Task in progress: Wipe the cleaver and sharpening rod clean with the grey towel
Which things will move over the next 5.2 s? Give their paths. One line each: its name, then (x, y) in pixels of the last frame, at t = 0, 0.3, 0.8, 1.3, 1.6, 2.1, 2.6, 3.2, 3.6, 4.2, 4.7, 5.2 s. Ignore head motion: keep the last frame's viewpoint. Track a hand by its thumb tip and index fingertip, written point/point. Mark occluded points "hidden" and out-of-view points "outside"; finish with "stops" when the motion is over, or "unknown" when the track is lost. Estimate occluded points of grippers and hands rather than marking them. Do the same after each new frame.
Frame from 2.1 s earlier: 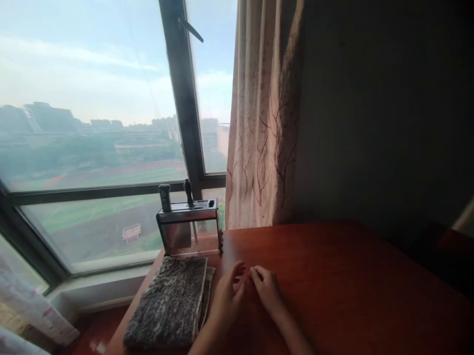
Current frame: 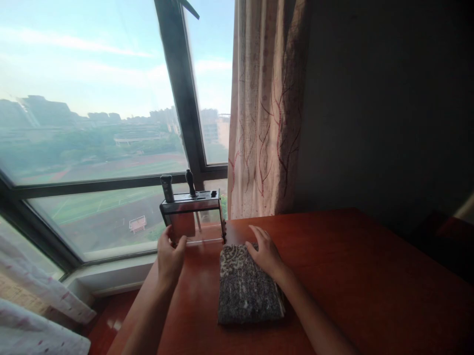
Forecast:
grey folded towel: (249, 286) (249, 286) (249, 286) (249, 286) (249, 286) (249, 286) (248, 283) (244, 279) (238, 278) (242, 282) (243, 286) (246, 279)
metal knife rack: (193, 218) (193, 220) (204, 220) (237, 218) (241, 216) stops
black-handled cleaver: (178, 215) (178, 216) (189, 217) (223, 213) (228, 212) stops
left hand: (186, 236)/(174, 224) (175, 221)/(159, 209) (183, 225)/(173, 209) (217, 227)/(209, 207) (222, 226)/(215, 207) (221, 241)/(214, 229) (229, 259)/(223, 250) (231, 264)/(233, 254) (221, 266)/(223, 254) (224, 263)/(227, 254) (227, 264)/(228, 258) (214, 236)/(210, 231)
right hand: (249, 242)/(248, 227) (216, 218)/(222, 198) (225, 213)/(226, 200) (259, 214)/(261, 199) (264, 215)/(266, 199) (273, 231)/(271, 221) (263, 263)/(263, 258) (260, 264)/(264, 245) (263, 264)/(250, 260) (272, 256)/(252, 262) (261, 276)/(248, 279) (260, 264)/(249, 267)

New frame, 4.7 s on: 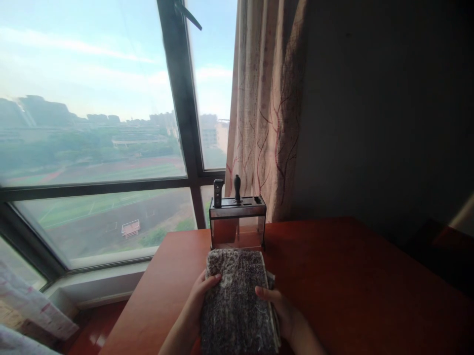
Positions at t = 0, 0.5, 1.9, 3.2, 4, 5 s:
grey folded towel: (238, 301) (242, 292) (245, 287) (246, 289) (256, 287) (277, 278)
black-handled cleaver: (223, 219) (223, 219) (226, 196) (214, 226) (241, 264) (256, 261)
left hand: (222, 275)/(223, 268) (209, 245)/(206, 239) (222, 156)/(222, 164) (161, 195)/(169, 199) (187, 256)/(189, 253) (212, 268)/(219, 268)
right hand: (258, 289)/(244, 292) (257, 275)/(245, 278) (259, 272)/(249, 272) (262, 271)/(250, 268) (270, 266)/(256, 260) (292, 258)/(273, 251)

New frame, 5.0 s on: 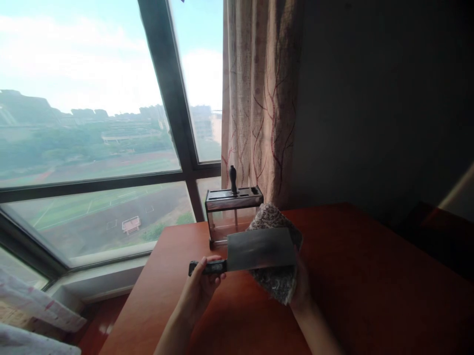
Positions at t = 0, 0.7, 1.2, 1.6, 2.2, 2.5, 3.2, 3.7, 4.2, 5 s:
grey folded towel: (276, 266) (248, 271) (249, 273) (269, 260) (256, 268) (249, 274) (258, 268) (247, 277) (262, 268) (246, 280)
black-handled cleaver: (254, 250) (258, 250) (264, 256) (254, 246) (260, 253) (260, 252) (251, 246) stops
left hand: (211, 260)/(217, 259) (216, 262)/(223, 269) (221, 262)/(226, 267) (214, 260)/(220, 262) (217, 262)/(223, 266) (217, 260)/(223, 265) (211, 259)/(216, 263) (211, 261)/(217, 263) (210, 260)/(213, 269) (210, 261)/(218, 261)
right hand: (290, 246)/(271, 240) (264, 254)/(247, 252) (260, 256)/(247, 252) (284, 245)/(270, 242) unknown

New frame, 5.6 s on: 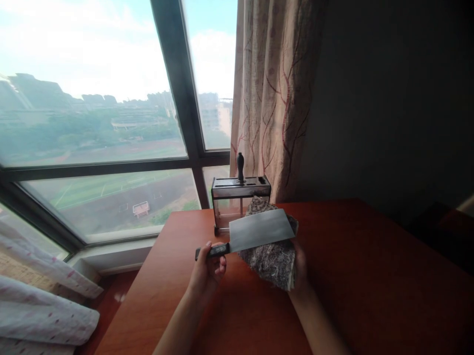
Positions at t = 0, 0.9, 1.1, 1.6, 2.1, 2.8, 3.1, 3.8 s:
grey folded towel: (272, 252) (254, 264) (259, 260) (281, 248) (278, 249) (276, 250) (289, 243) (273, 230)
black-handled cleaver: (255, 232) (258, 233) (258, 233) (257, 232) (256, 230) (256, 232) (258, 233) (243, 241)
right hand: (286, 235)/(273, 229) (266, 245)/(257, 243) (272, 242)/(264, 241) (299, 231)/(286, 223) (296, 232)/(283, 225) (294, 231)/(281, 225) (305, 230)/(291, 221) (270, 251)/(271, 228)

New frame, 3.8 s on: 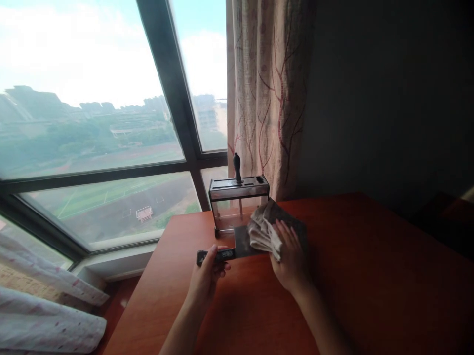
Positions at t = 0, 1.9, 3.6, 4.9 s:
grey folded towel: (274, 230) (245, 249) (291, 228) (263, 266)
black-handled cleaver: (244, 243) (209, 258) (253, 240) (270, 242)
right hand: (271, 251)/(271, 228) (250, 283)/(236, 251) (289, 236)/(290, 224) (279, 245)/(270, 248)

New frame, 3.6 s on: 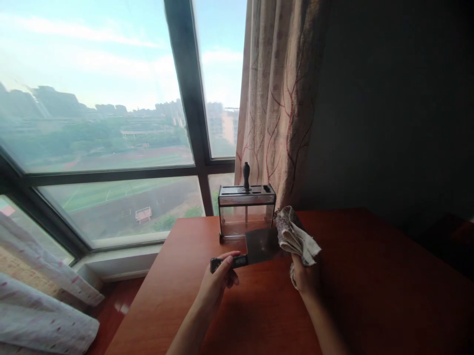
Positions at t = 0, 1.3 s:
grey folded towel: (295, 239) (267, 276)
black-handled cleaver: (258, 248) (274, 251)
right hand: (293, 247)/(294, 235) (283, 255)/(274, 257)

